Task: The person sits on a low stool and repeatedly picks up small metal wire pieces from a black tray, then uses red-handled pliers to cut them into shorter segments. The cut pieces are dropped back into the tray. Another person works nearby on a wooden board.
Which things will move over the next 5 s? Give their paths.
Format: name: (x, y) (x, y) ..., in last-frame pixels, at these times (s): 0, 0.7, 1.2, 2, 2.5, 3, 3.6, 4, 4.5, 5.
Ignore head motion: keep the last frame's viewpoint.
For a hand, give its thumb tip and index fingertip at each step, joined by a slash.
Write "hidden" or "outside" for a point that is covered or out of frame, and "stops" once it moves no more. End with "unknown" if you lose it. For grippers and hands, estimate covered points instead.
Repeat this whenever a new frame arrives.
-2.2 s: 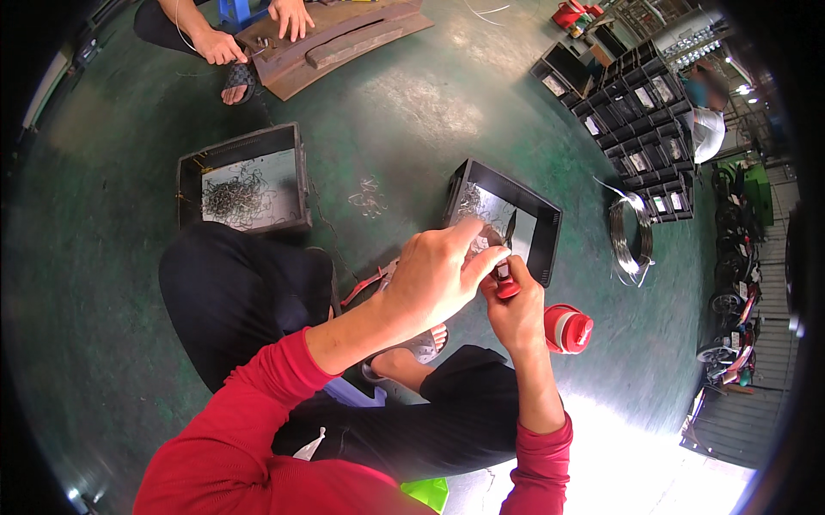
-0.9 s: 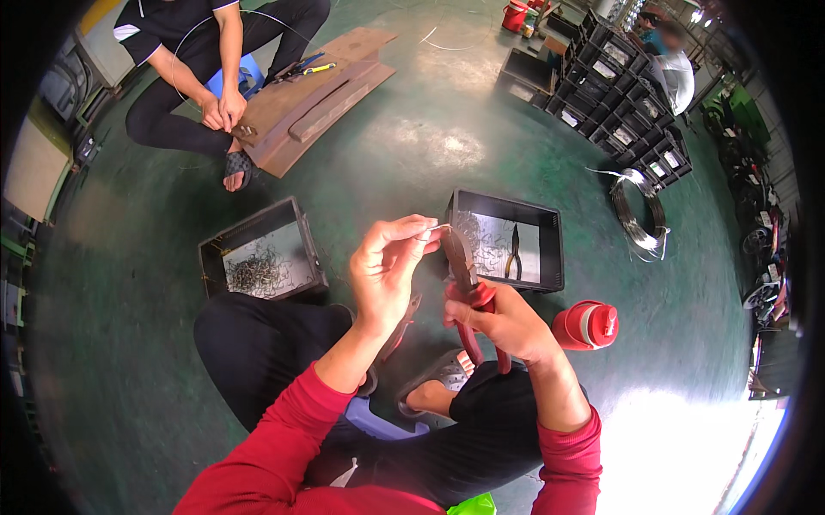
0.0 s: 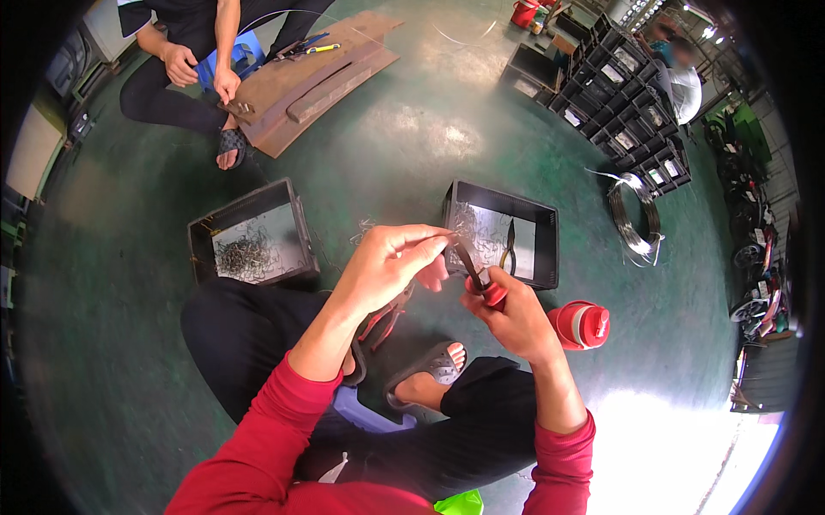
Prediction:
red-handled cutting pliers: (489, 292) (488, 287) (490, 288) (482, 280) (477, 293) (475, 286) (477, 285) (470, 290) (466, 292) (470, 297)
small bent wire hook: (450, 236) (453, 234) (454, 238) (452, 228) (438, 216) (447, 219) (447, 222) (438, 219) (443, 226) (442, 229)
left hand: (438, 238)/(459, 234) (444, 235)/(473, 230) (447, 241)/(474, 233) (433, 219)/(441, 198) (421, 219)/(419, 221) (429, 225)/(429, 218) (423, 228)/(428, 219) (417, 227)/(419, 219) (421, 233)/(423, 228) (423, 234)/(426, 230)
right hand: (466, 299)/(475, 290) (465, 293)/(473, 286) (466, 293)/(480, 281) (461, 288)/(466, 287) (455, 298)/(453, 295) (452, 290)/(460, 287) (453, 292)/(455, 285) (448, 299)/(449, 292) (444, 302)/(440, 299) (446, 303)/(444, 312)

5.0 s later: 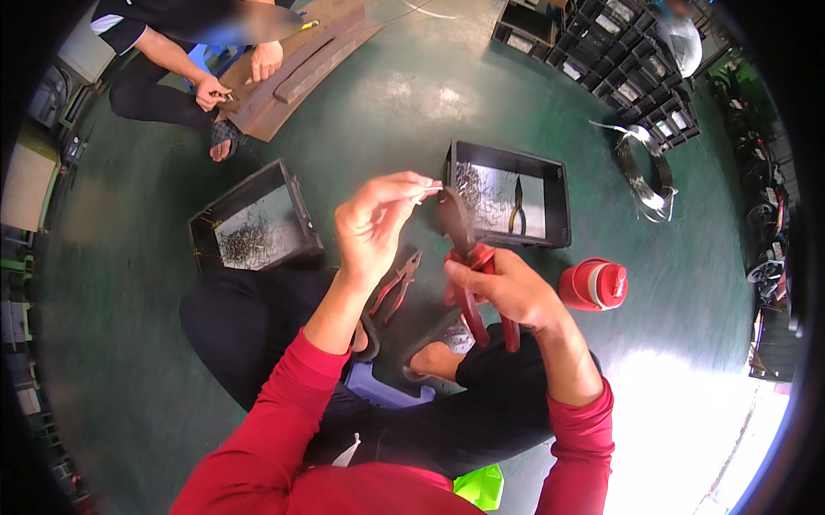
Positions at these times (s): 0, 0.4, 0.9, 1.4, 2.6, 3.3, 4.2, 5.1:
red-handled cutting pliers: (473, 260) (476, 261) (531, 230) (530, 226) (497, 218) (498, 219) (510, 224) (511, 245)
red-and-black-handled combination pliers: (400, 281) (400, 281) (400, 281) (406, 278) (434, 214) (438, 219) (440, 243) (399, 290)
small bent wire hook: (434, 189) (443, 192) (510, 152) (514, 150) (462, 150) (469, 152) (478, 167) (476, 182)
left hand: (413, 197)/(415, 192) (423, 200)/(419, 195) (416, 229)/(396, 204) (399, 309)/(392, 274) (418, 251)/(413, 204) (422, 258)/(425, 214) (434, 279)/(446, 256) (425, 235)/(419, 208)
right hand: (447, 268)/(447, 279) (454, 271)/(453, 271) (510, 226)/(506, 245) (507, 215)/(503, 234) (472, 218)/(490, 231) (476, 217)/(492, 232) (499, 224)/(517, 217) (488, 242)/(487, 260)

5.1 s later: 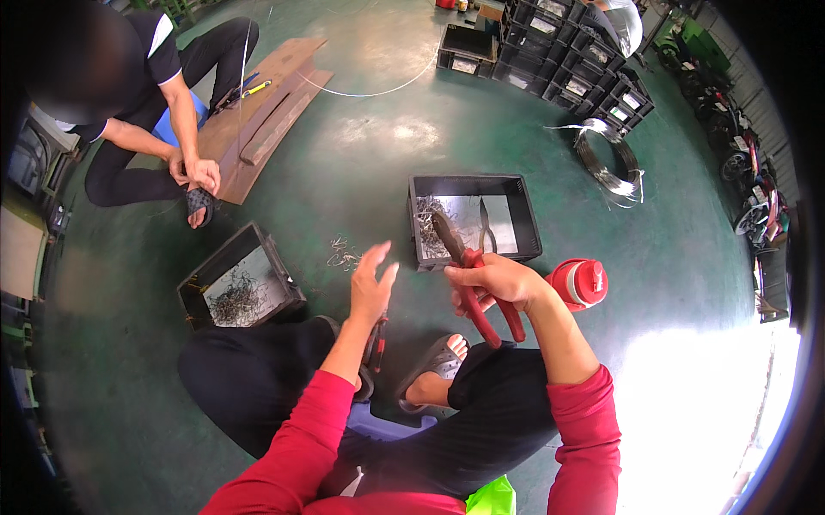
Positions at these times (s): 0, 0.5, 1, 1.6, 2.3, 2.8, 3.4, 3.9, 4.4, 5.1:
red-handled cutting pliers: (470, 268) (454, 288) (463, 285) (487, 323) (496, 317) (467, 257) (475, 238) (456, 249) (453, 257) (451, 257)
small bent wire hook: (427, 216) (400, 244) (372, 233) hidden hidden hidden hidden hidden hidden hidden
small bent wire hook: hidden hidden hidden hidden hidden (393, 211) (439, 250) (433, 266) stops
left hand: (395, 273)/(385, 248) (387, 249)/(389, 238) (347, 229)/(350, 224) (358, 213)/(358, 210) (353, 246)/(350, 242) (377, 205)/(376, 201) (426, 268)/(428, 258) (429, 276)/(431, 262) (429, 277)/(428, 268) (425, 270)/(423, 264)
right hand: (446, 270)/(451, 287) (435, 301)/(443, 314) (447, 309)/(457, 298) (488, 339)/(500, 321) (493, 329)/(503, 312) (443, 261)/(446, 270) (450, 240)/(452, 240) (441, 265)/(450, 253) stops

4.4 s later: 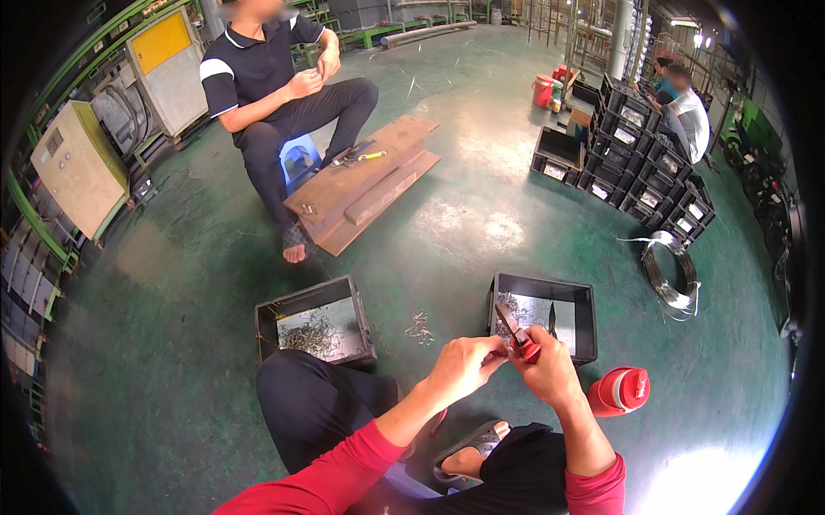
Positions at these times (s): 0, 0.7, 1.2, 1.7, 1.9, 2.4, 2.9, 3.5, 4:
red-handled cutting pliers: (526, 346) (524, 346) (528, 383) (526, 381) (528, 380) (529, 377) (530, 379) (531, 377) (544, 361)
small bent wire hook: (507, 350) (506, 347) (481, 323) (483, 322) (484, 323) (485, 323) (485, 324) (484, 320) (482, 317)
left hand: (503, 359)/(504, 351) (501, 353)/(501, 347) (474, 326)/(473, 323) (475, 325)/(473, 321) (477, 327)/(475, 322) (479, 327)/(477, 321) (478, 327)/(477, 321) (477, 323)/(477, 318) (474, 321)/(475, 315)
right hand: (513, 355)/(523, 341) (513, 356)/(524, 344) (530, 391)/(537, 384) (529, 395)/(534, 384) (529, 393)/(535, 382) (529, 392)/(536, 380) (530, 394)/(538, 381) (529, 392)/(537, 379) (536, 378)/(549, 365)

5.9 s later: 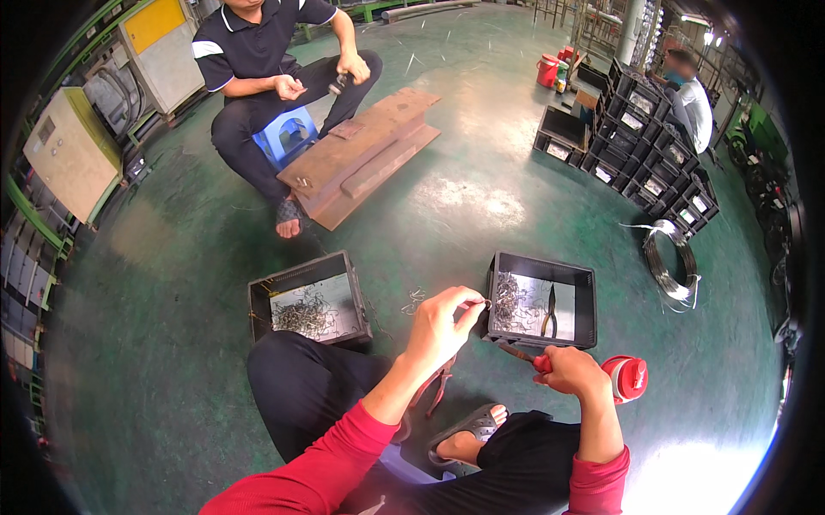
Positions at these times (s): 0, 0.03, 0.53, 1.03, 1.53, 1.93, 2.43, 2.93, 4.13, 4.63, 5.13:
red-handled cutting pliers: (540, 363) (540, 363) (545, 337) (532, 339) (529, 339) (525, 342) (525, 344) (526, 345) (525, 341) stops
small bent wire hook: (487, 301) (487, 302) (473, 288) (481, 291) (490, 295) (490, 297) (491, 297) (490, 299) (498, 308) (499, 308) (494, 302)
left hand: (479, 305)/(479, 298) (479, 306)/(479, 299) (473, 297)/(477, 294) (476, 299)/(479, 293) (478, 303)/(484, 289) (485, 306)/(489, 297) (483, 306)/(490, 297) (485, 301)/(493, 298) (502, 310)/(495, 312) (501, 310)/(494, 312) (490, 306)/(489, 305)
right hand: (535, 380)/(549, 365) (536, 381)/(549, 365) (533, 353)/(539, 339) (519, 349)/(526, 338) (514, 350)/(524, 341) (510, 355)/(514, 350) (510, 356)/(515, 350) (508, 353)/(516, 350) (510, 346)/(527, 343) (511, 346)/(525, 341) (515, 341)/(531, 339)

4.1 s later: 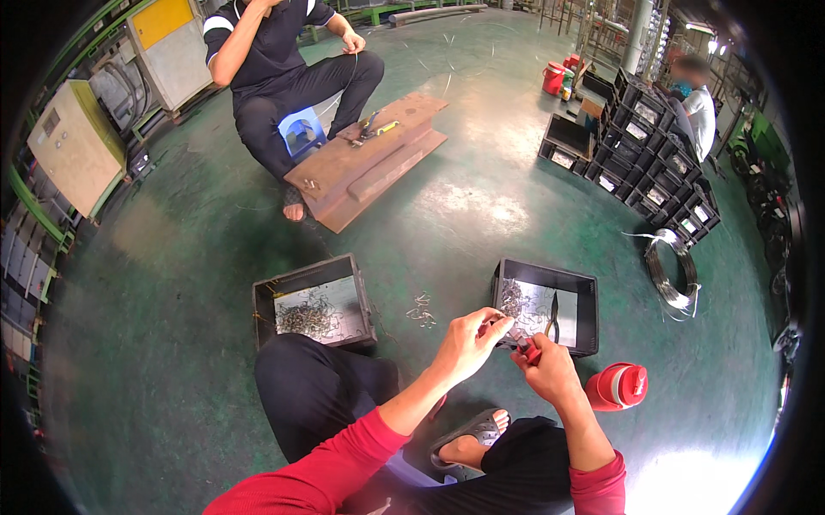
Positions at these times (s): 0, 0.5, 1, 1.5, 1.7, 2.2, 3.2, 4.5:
red-handled cutting pliers: (530, 351) (529, 351) (529, 349) (533, 347) (532, 347) (511, 347) (513, 346) (524, 344)
small bent wire hook: (505, 319) (506, 318) (502, 313) (495, 318) (485, 312) (464, 278) (491, 290) (498, 306)
left hand: (510, 321)/(502, 322) (509, 321)/(501, 323) (498, 316)/(497, 315) (488, 321)/(492, 311) (480, 312)/(484, 304) (455, 283)/(454, 279) (471, 293)/(473, 285) (510, 320)/(500, 309)
right hand: (516, 356)/(532, 353) (516, 356)/(530, 351) (520, 351)/(536, 349) (530, 350)/(543, 342) (528, 350)/(541, 340) (492, 351)/(490, 355) (493, 349)/(494, 352) (510, 351)/(524, 344)

